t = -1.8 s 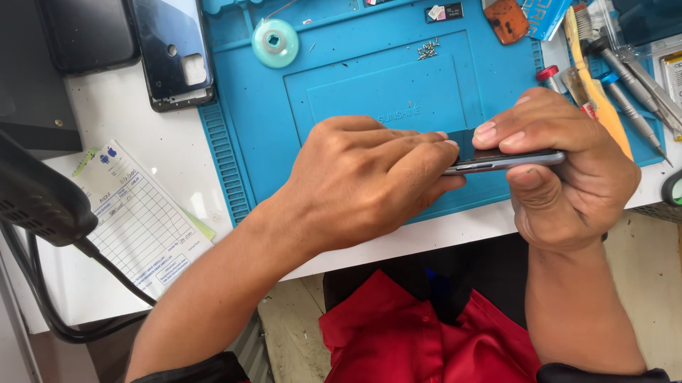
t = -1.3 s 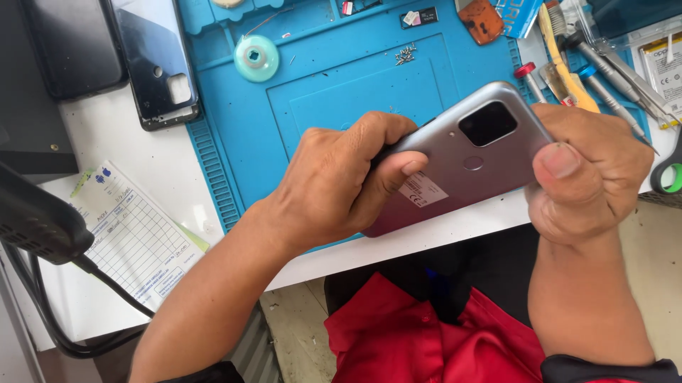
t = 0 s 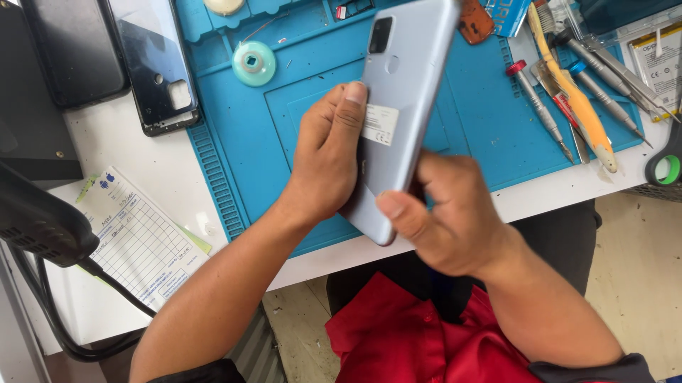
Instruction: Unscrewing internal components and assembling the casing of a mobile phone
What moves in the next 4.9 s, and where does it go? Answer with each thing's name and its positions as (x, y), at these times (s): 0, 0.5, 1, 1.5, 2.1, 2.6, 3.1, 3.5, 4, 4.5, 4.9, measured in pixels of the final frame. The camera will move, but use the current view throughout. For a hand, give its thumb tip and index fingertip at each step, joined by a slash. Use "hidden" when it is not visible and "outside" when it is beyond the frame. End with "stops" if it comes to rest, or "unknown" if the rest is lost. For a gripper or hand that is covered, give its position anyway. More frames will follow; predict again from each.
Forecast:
silver-blue smartphone: (402, 119) (403, 122) (396, 107) (421, 122) (401, 136) (419, 148) (411, 178) (412, 179) (410, 184) stops
left hand: (358, 88)/(367, 126) (363, 91)/(369, 131) (353, 86)/(354, 110) (363, 101)/(366, 71) (427, 218)/(418, 115) (410, 210)/(444, 150) (412, 219)/(437, 190) (415, 222)/(438, 189) (420, 224)/(423, 197) (421, 226)/(417, 198) (421, 228)/(416, 197)
right hand: (393, 188)/(406, 200) (403, 175)/(423, 211) (426, 133)/(440, 113) (406, 186)/(390, 109) (425, 146)/(432, 161) (423, 164)/(420, 111) (433, 181)/(420, 155) (442, 167)/(424, 154) (428, 172)/(425, 164) (433, 180)/(425, 162) (430, 171)/(425, 168)

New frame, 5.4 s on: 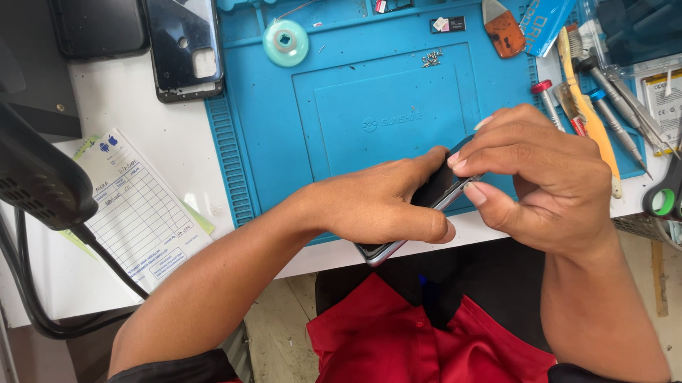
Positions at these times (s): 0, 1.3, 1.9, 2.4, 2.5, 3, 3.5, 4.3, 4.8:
silver-blue smartphone: (439, 188) (441, 188) (442, 185) (450, 183) (454, 177) (443, 121) stops
left hand: (451, 231)/(439, 200) (451, 232)/(436, 201) (449, 226)/(428, 198) (443, 230)/(451, 143) (442, 226)/(451, 124) (443, 193)/(420, 52) (445, 191)/(418, 51) (446, 192)/(416, 46) (470, 178)/(421, 52)
right hand: (465, 183)/(461, 172) (489, 172)/(467, 164) (490, 167)/(480, 166) (619, 125)/(629, 119) (611, 147)/(631, 147) (465, 290)/(444, 306) (456, 280)/(481, 292) (503, 277)/(467, 255) (535, 257)/(496, 216)

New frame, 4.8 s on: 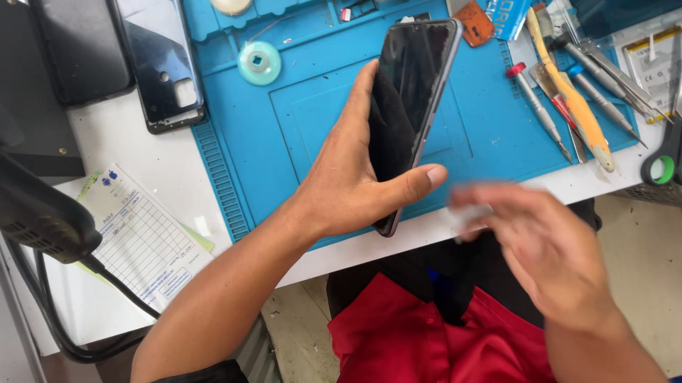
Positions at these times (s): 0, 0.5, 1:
silver-blue smartphone: (405, 119) (398, 98) (438, 118)
left hand: (438, 169)/(381, 53) (425, 174)/(346, 44) (430, 170)/(389, 53)
right hand: (516, 239)/(479, 202) (432, 109)/(367, 80) (473, 122)/(403, 96)

